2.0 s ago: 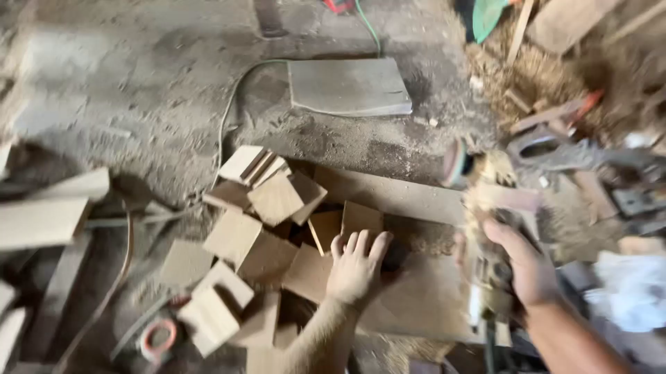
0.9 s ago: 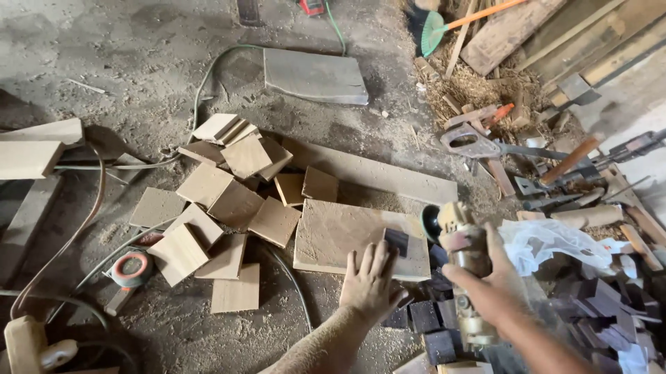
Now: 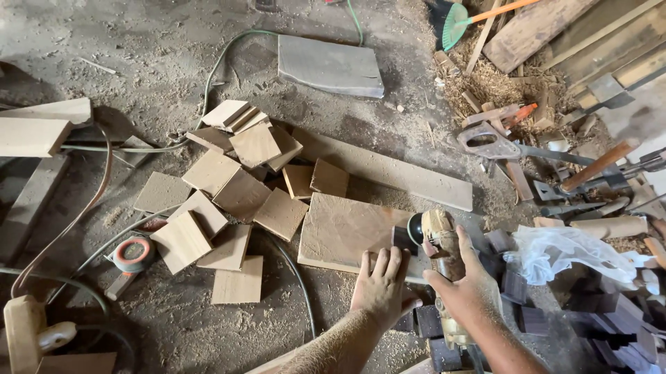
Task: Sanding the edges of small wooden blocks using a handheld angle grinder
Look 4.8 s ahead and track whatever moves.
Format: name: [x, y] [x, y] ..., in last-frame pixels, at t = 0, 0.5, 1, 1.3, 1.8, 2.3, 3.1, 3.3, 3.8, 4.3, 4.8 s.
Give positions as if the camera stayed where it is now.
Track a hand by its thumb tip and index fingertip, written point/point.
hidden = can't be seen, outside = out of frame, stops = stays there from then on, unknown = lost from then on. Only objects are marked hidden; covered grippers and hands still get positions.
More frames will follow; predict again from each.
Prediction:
angle grinder: [445, 268] [440, 267] [425, 263] [433, 264] [425, 262] [444, 267] [467, 277] [518, 275] outside [636, 339] [532, 276]
small dark wooden block: [407, 284] [407, 284] [407, 284] [407, 284] [407, 284] [407, 284] [407, 284] [407, 284] [407, 284] [413, 292] [399, 235]
left hand: [422, 299]/[401, 248] [421, 299]/[404, 249] [416, 303]/[398, 258] [420, 304]/[404, 250] [418, 303]/[401, 256] [420, 305]/[405, 250] [421, 304]/[405, 248] [405, 256]/[407, 244] [483, 341]/[471, 328] [412, 305]/[409, 287] [410, 240]/[409, 233]
right hand: [431, 278]/[462, 228] [424, 276]/[458, 226] [411, 274]/[441, 222] [416, 269]/[452, 219] [409, 268]/[441, 217] [424, 272]/[461, 224] [447, 278]/[490, 231] [493, 271]/[550, 225] outside/[646, 297] outside/[618, 333] [514, 303]/[556, 242]

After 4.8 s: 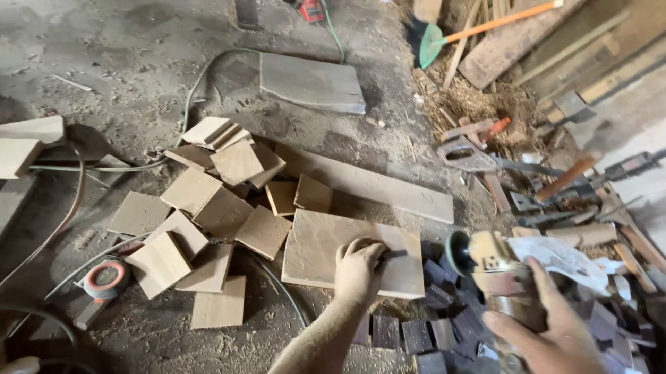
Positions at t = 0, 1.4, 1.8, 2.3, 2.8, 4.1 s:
angle grinder: [508, 296] [434, 278] [448, 276] [429, 278] [466, 271] [433, 274]
left hand: [392, 260]/[390, 253] [387, 257]/[380, 252] [387, 258]/[383, 249] [387, 255]/[379, 250] stops
right hand: [492, 324]/[528, 263] [421, 304]/[437, 243] [434, 298]/[457, 239] [417, 301]/[435, 240] [444, 280]/[482, 225] [417, 292]/[443, 232]

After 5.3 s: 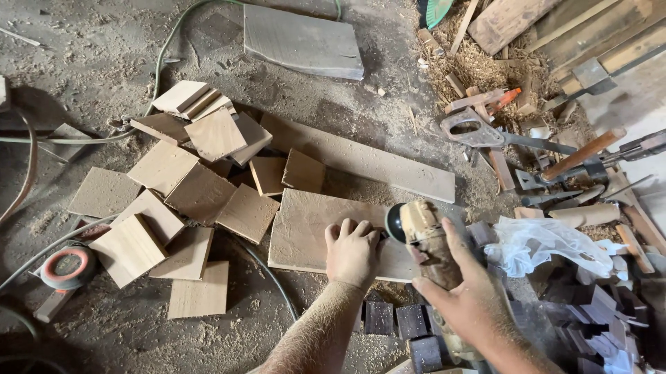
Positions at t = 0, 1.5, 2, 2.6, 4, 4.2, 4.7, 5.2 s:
angle grinder: [437, 266] [452, 265] [468, 264] [446, 263] [468, 267] [457, 267] [449, 262] [437, 267]
right hand: [418, 282]/[449, 214] [433, 274]/[468, 211] [449, 279]/[490, 215] [427, 284]/[456, 220] [449, 284]/[489, 219] [436, 286]/[471, 222] [432, 282]/[464, 219] [422, 292]/[449, 222]

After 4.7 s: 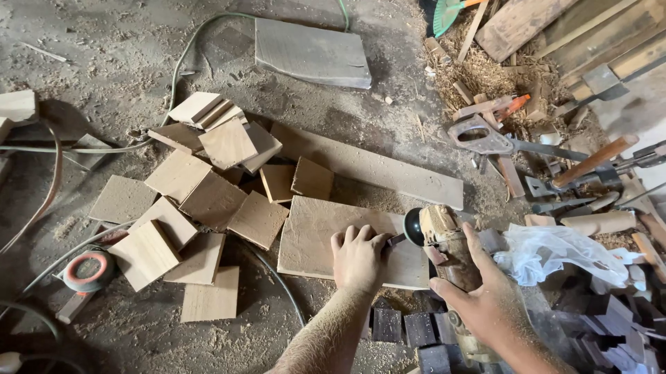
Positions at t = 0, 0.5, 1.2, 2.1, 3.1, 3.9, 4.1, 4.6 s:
angle grinder: [456, 268] [443, 273] [441, 272] [481, 269] [486, 278] [484, 274] [475, 276] [468, 275]
small dark wooden block: [394, 241] [386, 240] hidden [393, 235] [394, 236] [412, 247] stops
left hand: [391, 246]/[385, 237] [389, 246]/[382, 238] [388, 245]/[383, 241] [394, 242]/[380, 245] [388, 242]/[380, 226] [407, 252]/[398, 246] stops
right hand: [439, 287]/[470, 224] [428, 298]/[455, 227] [427, 296]/[452, 228] [460, 283]/[501, 225] [467, 292]/[504, 239] [462, 292]/[502, 230] [459, 297]/[488, 233] [451, 297]/[481, 232]

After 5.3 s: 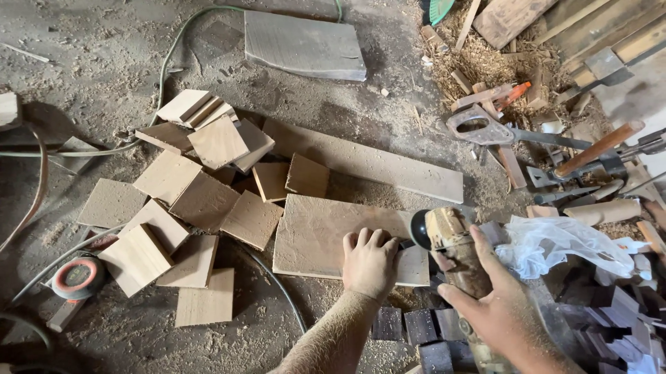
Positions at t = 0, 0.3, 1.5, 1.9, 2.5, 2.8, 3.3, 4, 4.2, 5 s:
angle grinder: [462, 272] [490, 276] [444, 254] [430, 257] [424, 257] [418, 259] [406, 259] [408, 259] [417, 257] [430, 258]
small dark wooden block: [405, 245] [411, 245] [384, 234] stops
left hand: [402, 249]/[396, 240] [402, 249]/[393, 244] [394, 275]/[388, 241] [394, 285]/[381, 243] [394, 284]/[379, 242] [392, 287]/[378, 246] [390, 289]/[379, 250] [390, 292]/[379, 248] stops
right hand: [447, 295]/[476, 228] [469, 287]/[517, 226] [421, 263]/[461, 200] [413, 268]/[442, 210] [411, 270]/[438, 210] [404, 274]/[428, 213] [394, 276]/[414, 211] [398, 275]/[418, 212] [400, 267]/[427, 205] [412, 268]/[444, 209]

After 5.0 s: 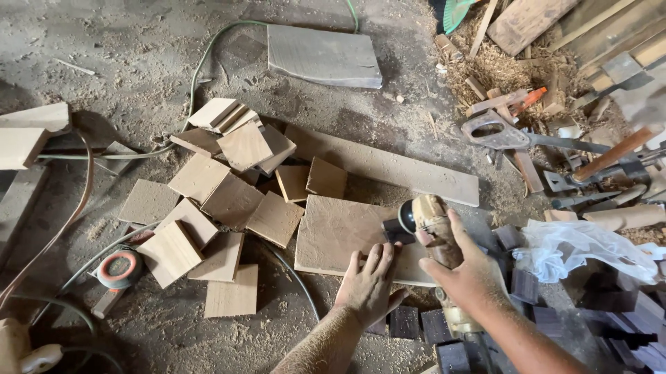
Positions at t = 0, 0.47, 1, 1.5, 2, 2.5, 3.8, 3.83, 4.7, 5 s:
angle grinder: [444, 256] [477, 254] [472, 255] [464, 256] [447, 256] [439, 255] [440, 258] [439, 258] [432, 255] [443, 257]
left hand: [407, 292]/[394, 246] [409, 261]/[392, 241] [412, 257]/[390, 233] [427, 278]/[402, 236] [428, 289]/[406, 242] [421, 291]/[406, 242] stops
right hand: [426, 265]/[457, 208] [458, 261]/[494, 208] [454, 262]/[488, 210] [443, 261]/[481, 207] [430, 265]/[461, 209] [423, 267]/[453, 209] [424, 271]/[452, 214] [424, 271]/[451, 214] [417, 266]/[444, 209] [428, 269]/[453, 213]

